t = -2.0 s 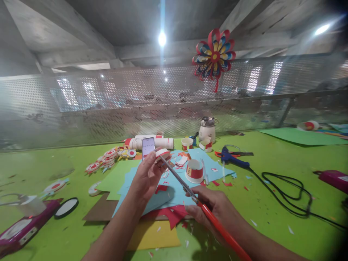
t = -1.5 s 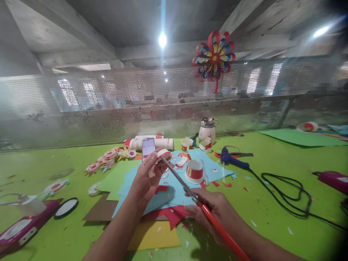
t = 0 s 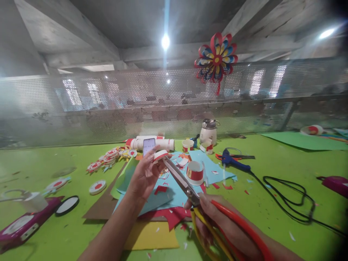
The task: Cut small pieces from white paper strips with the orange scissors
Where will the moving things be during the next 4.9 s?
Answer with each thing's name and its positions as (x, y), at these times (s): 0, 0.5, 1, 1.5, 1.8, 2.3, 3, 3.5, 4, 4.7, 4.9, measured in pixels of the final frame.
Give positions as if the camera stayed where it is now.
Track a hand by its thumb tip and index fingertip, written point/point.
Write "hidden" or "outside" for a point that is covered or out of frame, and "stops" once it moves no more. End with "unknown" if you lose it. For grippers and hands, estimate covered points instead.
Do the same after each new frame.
left hand: (154, 155)/(158, 144) (157, 156)/(160, 146) (157, 157)/(161, 146) (157, 157)/(160, 146) (157, 156)/(160, 146) (156, 156)/(160, 146) (157, 157)/(161, 147) (158, 157)/(162, 148) (158, 158)/(163, 151) (159, 158)/(163, 153) (158, 156)/(164, 154)
right hand: (200, 195)/(193, 217) (200, 194)/(191, 216) (197, 199)/(188, 211) (201, 192)/(204, 230) (202, 193)/(208, 232) (201, 196)/(203, 226) (202, 194)/(210, 236) (203, 188)/(186, 208) (201, 190)/(187, 209) (201, 191)/(191, 216) (201, 193)/(201, 226)

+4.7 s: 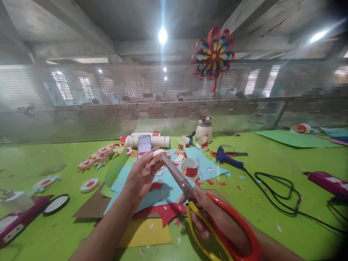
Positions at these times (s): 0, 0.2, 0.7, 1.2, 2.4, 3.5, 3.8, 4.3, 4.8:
white and red paper cup base: (158, 154) (157, 154) (154, 157) (158, 155) (160, 156) (159, 154) (155, 154) (155, 161) (155, 163)
left hand: (153, 155)/(158, 149) (152, 153)/(158, 151) (149, 154)/(157, 154) (155, 159)/(157, 149) (165, 164)/(160, 148) (161, 161)/(158, 146) (150, 152)/(159, 151) (151, 153)/(161, 157) (151, 153)/(160, 159)
right hand: (195, 188)/(185, 212) (195, 189)/(194, 222) (197, 192)/(206, 236) (199, 194)/(199, 225) (184, 204)/(184, 204) (186, 202)/(187, 206) (189, 208)/(184, 207) (193, 211)/(206, 231) (191, 211)/(200, 226)

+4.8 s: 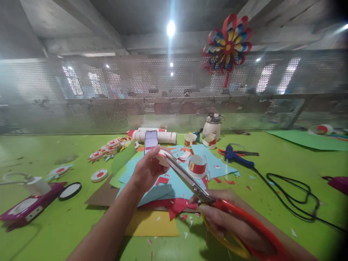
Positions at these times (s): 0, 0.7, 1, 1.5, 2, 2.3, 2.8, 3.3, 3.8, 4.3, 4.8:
large scissors with orange and yellow handles: (205, 198) (206, 199) (206, 199) (207, 198) (208, 198) (208, 197) (207, 196) (206, 193) (214, 187) (213, 198) (213, 194)
white and red paper cup base: (164, 157) (165, 159) (164, 158) (164, 159) (164, 160) (165, 160) (163, 160) (162, 159) (161, 156) (162, 154) (173, 153)
left hand: (161, 147)/(169, 153) (162, 149)/(165, 156) (162, 148)/(163, 156) (162, 150)/(163, 157) (163, 149)/(164, 158) (164, 149)/(165, 158) (164, 149)/(164, 157) (163, 148)/(164, 157) (157, 146)/(164, 155) (156, 150)/(167, 148) (175, 160)/(175, 142)
right hand: (202, 208)/(210, 222) (203, 209)/(215, 226) (203, 209)/(213, 225) (203, 209)/(217, 228) (203, 209)/(215, 231) (204, 205)/(205, 221) (204, 205)/(215, 228) (206, 205)/(212, 227) (214, 203)/(207, 203) (215, 211)/(203, 204) (204, 199)/(195, 193)

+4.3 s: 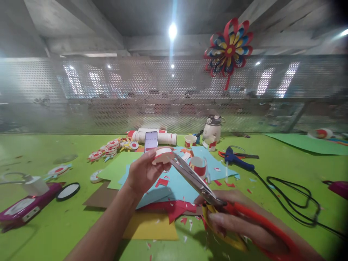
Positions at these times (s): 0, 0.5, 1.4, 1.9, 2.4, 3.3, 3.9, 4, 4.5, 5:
large scissors with orange and yellow handles: (214, 202) (214, 197) (206, 191) (206, 191) (210, 194) (210, 189) stops
white and red paper cup base: (163, 156) (174, 155) (167, 148) (167, 148) (168, 149) (172, 151) stops
left hand: (156, 151)/(168, 150) (176, 162)/(176, 143) (174, 157)/(166, 138) (173, 156)/(166, 138) (174, 158)/(169, 138) (176, 160)/(175, 141) stops
right hand: (216, 215)/(204, 207) (205, 203)/(196, 196) (213, 200)/(201, 180) (212, 200)/(201, 180) (212, 202)/(202, 183) (215, 198)/(204, 178) (215, 198)/(206, 178) (215, 198)/(206, 179) (216, 196)/(205, 183) (215, 196)/(205, 180)

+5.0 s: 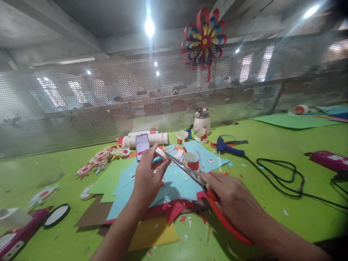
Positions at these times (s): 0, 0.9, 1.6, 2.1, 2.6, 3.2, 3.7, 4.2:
large scissors with orange and yellow handles: (203, 184) (203, 184) (207, 185) (206, 172) (192, 192) (197, 196) stops
white and red paper cup base: (162, 154) (162, 154) (164, 155) (161, 155) (165, 159) (176, 162) stops
left hand: (168, 160)/(162, 143) (168, 161)/(162, 144) (170, 161)/(164, 146) (168, 162)/(163, 144) (171, 167)/(166, 147) (180, 173)/(177, 153) (181, 173)/(177, 153) (183, 173)/(178, 158)
right hand: (208, 189)/(197, 175) (207, 190)/(196, 176) (202, 193)/(199, 192) (207, 177)/(200, 171) (199, 194)/(194, 187) (179, 172)/(179, 172) (179, 161)/(181, 169) (181, 158)/(180, 164)

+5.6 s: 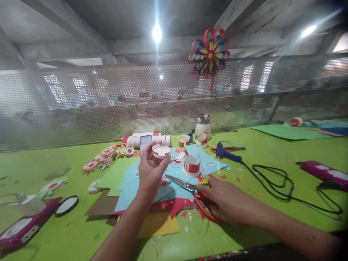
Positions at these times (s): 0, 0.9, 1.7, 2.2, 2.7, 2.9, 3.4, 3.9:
large scissors with orange and yellow handles: (194, 189) (201, 183) (207, 183) (225, 190) (229, 201) (228, 202) (236, 202) (243, 206)
white and red paper cup base: (161, 152) (159, 150) (159, 153) (170, 160) (176, 165) (176, 165) (179, 167) (179, 167)
left hand: (169, 156)/(156, 143) (168, 156)/(154, 141) (169, 157)/(162, 148) (177, 170)/(175, 150) (182, 178)/(185, 153) (182, 177)/(185, 154) (179, 180)/(184, 159) (177, 179)/(184, 158)
right hand: (210, 201)/(203, 198) (209, 198)/(199, 185) (221, 194)/(206, 181) (229, 204)/(214, 194) (235, 218)/(212, 199) (234, 219)/(212, 200) (241, 221)/(221, 204) (247, 223)/(231, 213)

